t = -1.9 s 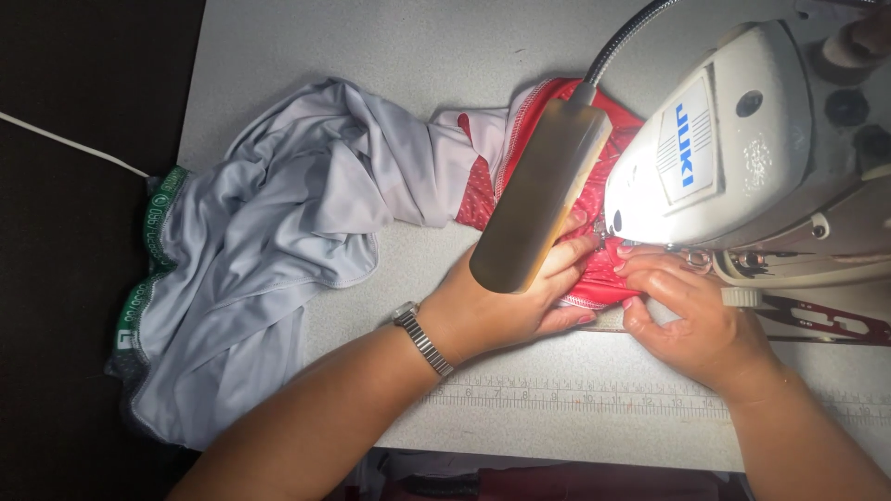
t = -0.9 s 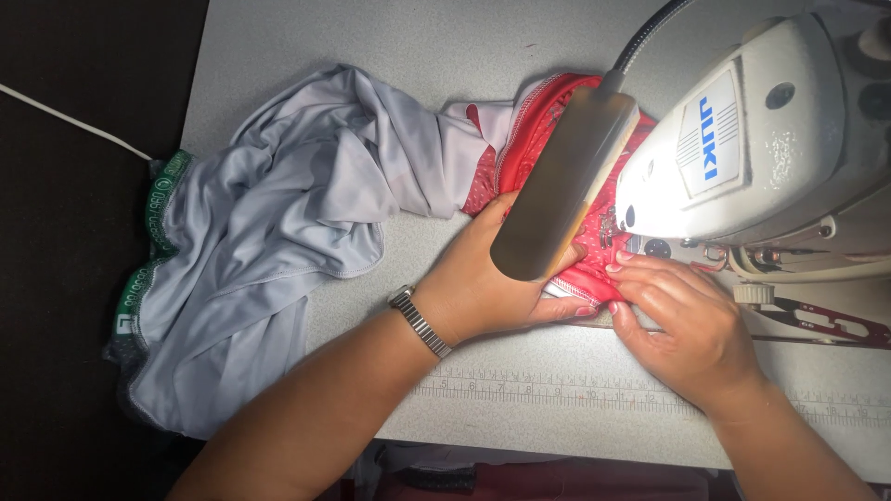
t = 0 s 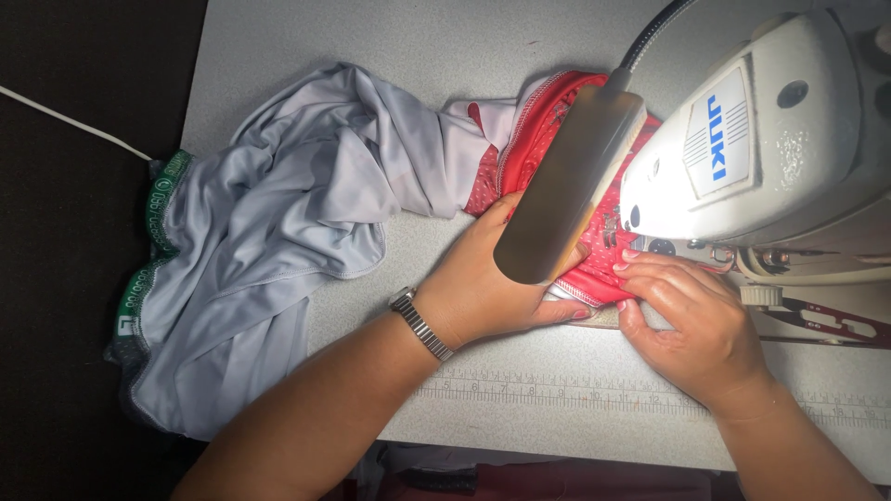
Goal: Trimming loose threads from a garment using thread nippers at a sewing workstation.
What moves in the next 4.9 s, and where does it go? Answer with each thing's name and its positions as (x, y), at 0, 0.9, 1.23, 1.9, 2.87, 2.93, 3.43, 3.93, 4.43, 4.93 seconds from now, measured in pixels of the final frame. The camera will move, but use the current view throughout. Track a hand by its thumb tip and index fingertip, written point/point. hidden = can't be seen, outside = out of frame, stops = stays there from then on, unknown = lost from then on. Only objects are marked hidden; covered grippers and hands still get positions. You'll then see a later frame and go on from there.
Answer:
grey and red garment: (355, 192) (360, 198) (357, 200) (358, 199) (355, 199) (355, 199) (356, 197) (358, 198) (370, 196) (263, 212)
left hand: (586, 313)/(572, 252) (602, 366)/(629, 279) (605, 362)/(606, 293) (607, 347)/(600, 276) (602, 336)/(593, 272) (602, 334)/(595, 268) (598, 320)/(601, 252) (611, 320)/(605, 237) (553, 230)/(558, 181) (445, 226)/(430, 224)
right hand: (631, 290)/(623, 287) (633, 326)/(632, 319) (623, 321)/(630, 317) (625, 303)/(628, 299) (621, 295)/(622, 288) (621, 292)/(621, 285) (622, 281)/(618, 272) (705, 193)/(716, 171) (727, 181)/(731, 174) (593, 335)/(604, 301)

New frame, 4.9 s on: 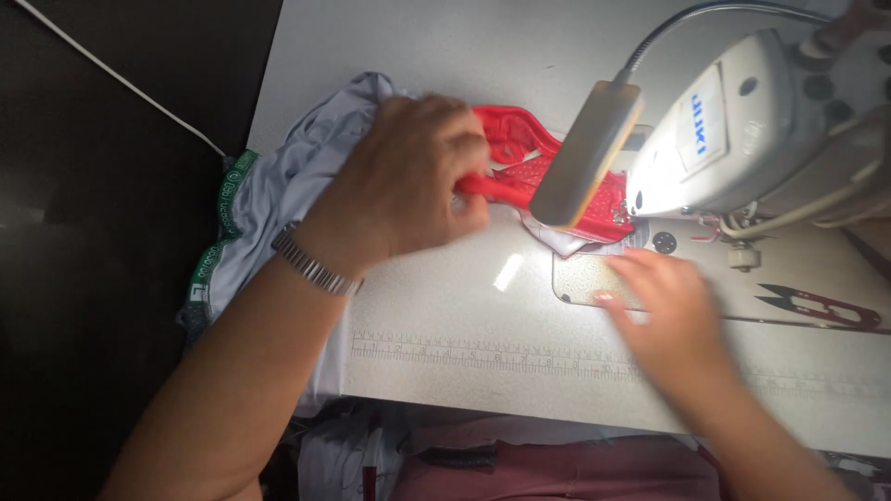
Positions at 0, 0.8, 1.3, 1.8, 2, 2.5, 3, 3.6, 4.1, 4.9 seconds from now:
grey and red garment: (334, 174) (409, 233) (407, 220) (405, 215) stops
left hand: (474, 193)/(462, 189) (579, 341)/(563, 354) (637, 350)/(638, 273) (625, 361)/(624, 297) (622, 357)/(620, 292) (620, 338)/(618, 274) (628, 346)/(616, 282) (633, 339)/(607, 281) (631, 403)/(610, 336) (641, 376)/(607, 306)
right hand: (594, 304)/(604, 276) (785, 263)/(791, 273) (648, 340)/(643, 330) (649, 334)/(640, 323) (649, 329)/(639, 319) (645, 310)/(634, 300) (638, 319)/(631, 307) (641, 307)/(632, 300) (638, 292)/(630, 282) (643, 322)/(633, 315)

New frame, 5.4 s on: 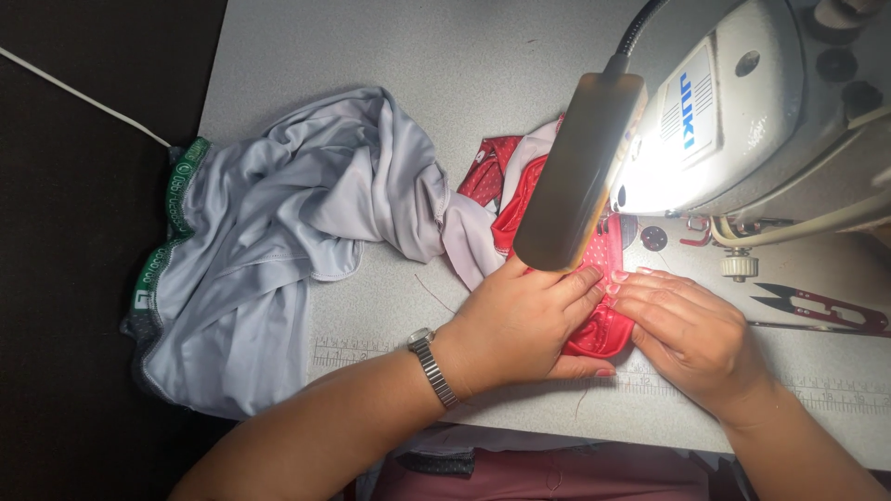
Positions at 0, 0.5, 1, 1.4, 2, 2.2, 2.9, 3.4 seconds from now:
left hand: (616, 375)/(597, 286) (622, 357)/(606, 358) (616, 377)/(592, 310) (610, 361)/(592, 293) (600, 312)/(596, 312) (606, 337)/(582, 312) (614, 335)/(607, 313) (614, 349)/(598, 283)
right hand: (627, 311)/(614, 302) (629, 313)/(615, 296) (627, 327)/(618, 320) (628, 309)/(615, 305) (621, 295)/(613, 287) (622, 295)/(610, 287) (622, 310)/(617, 300) (626, 306)/(616, 297)

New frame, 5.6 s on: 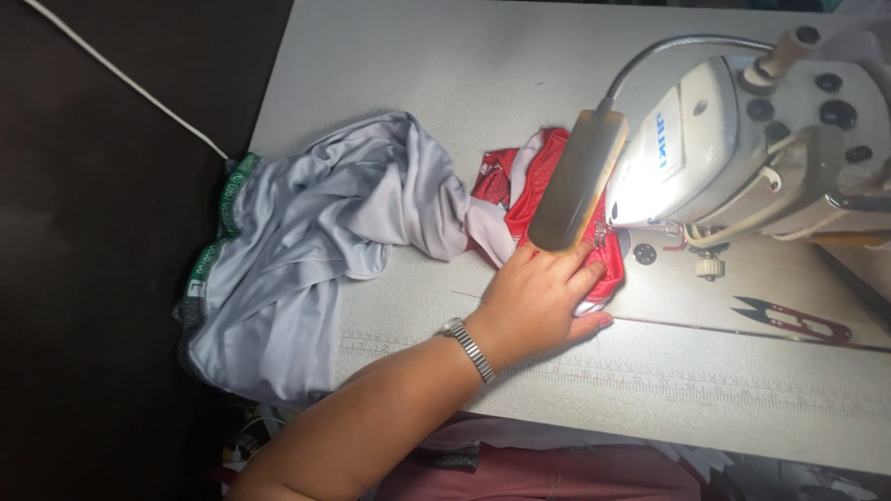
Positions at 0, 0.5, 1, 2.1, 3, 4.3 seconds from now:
grey and red garment: (383, 220) (371, 218) (342, 240) (351, 238) stops
red and black thread nippers: (791, 319) (791, 319) (791, 319) (532, 319) (543, 319) (543, 325)
left hand: (607, 318)/(602, 265) (573, 295)/(563, 251) (477, 346)/(489, 326) (465, 304)/(465, 324) (476, 304)/(466, 316) (474, 304)/(470, 308)

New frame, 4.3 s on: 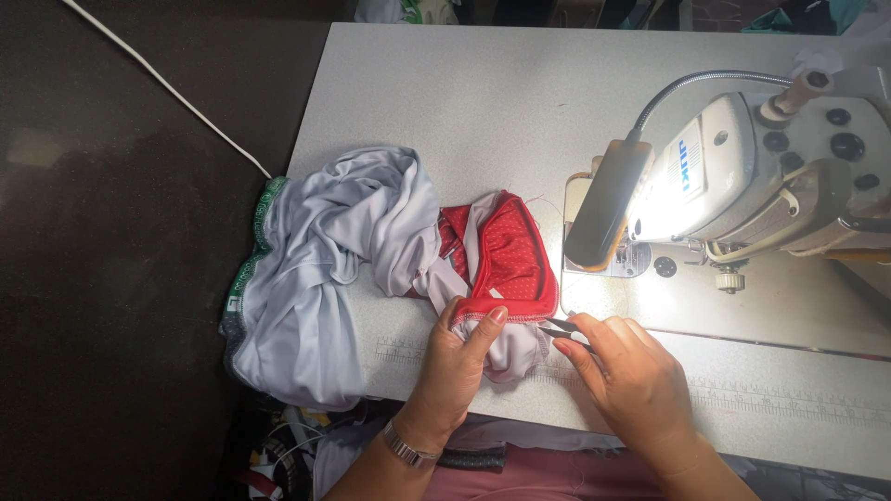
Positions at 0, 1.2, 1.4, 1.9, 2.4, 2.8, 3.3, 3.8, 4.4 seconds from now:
red and black thread nippers: (565, 330) (569, 321) (610, 320) (560, 349) (573, 345) (570, 357) (574, 356) (569, 365) (590, 324)
left hand: (501, 309)/(497, 313) (525, 328)/(486, 311) (525, 336)/(529, 351) (532, 358)/(541, 370) (525, 351)/(528, 370) (517, 349)/(514, 372) (527, 356)/(519, 381) (523, 356)/(515, 380) (559, 446)/(535, 391)
right hand: (561, 345)/(575, 326) (571, 336)/(568, 318) (619, 336)/(599, 316) (570, 362)/(560, 377) (568, 359)/(570, 355) (565, 378)/(578, 356) (572, 377)/(578, 358) (567, 381)/(564, 370) (598, 336)/(586, 345)

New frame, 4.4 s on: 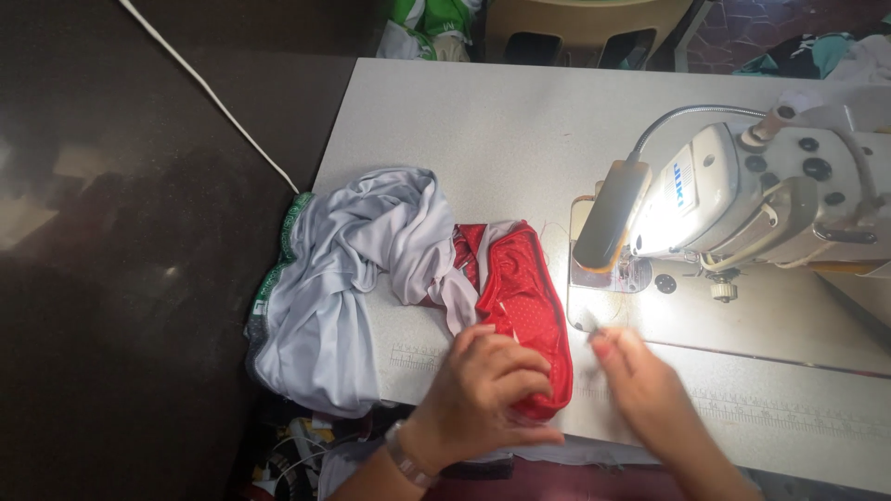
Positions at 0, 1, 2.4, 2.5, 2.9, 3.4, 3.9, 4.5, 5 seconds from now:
grey and red garment: (404, 264) (408, 276) (406, 276) (405, 276) (405, 277) (404, 277) (402, 278) stops
red and black thread nippers: (596, 331) (638, 370) (607, 367) stops
left hand: (568, 439)/(545, 388) (566, 315)/(576, 278) (578, 338)/(559, 322) (576, 338)/(560, 317) (575, 342)/(566, 316) (573, 342)/(562, 311) (567, 342)/(565, 313) (571, 345)/(561, 319) (574, 351)/(562, 323)
right hand: (603, 343)/(591, 353) (635, 392)/(635, 365) (617, 398)/(624, 368) (615, 395)/(624, 365) (614, 394)/(624, 368) (615, 394)/(621, 375) (612, 390)/(615, 365) (614, 387)/(616, 371) (612, 391)/(620, 374)

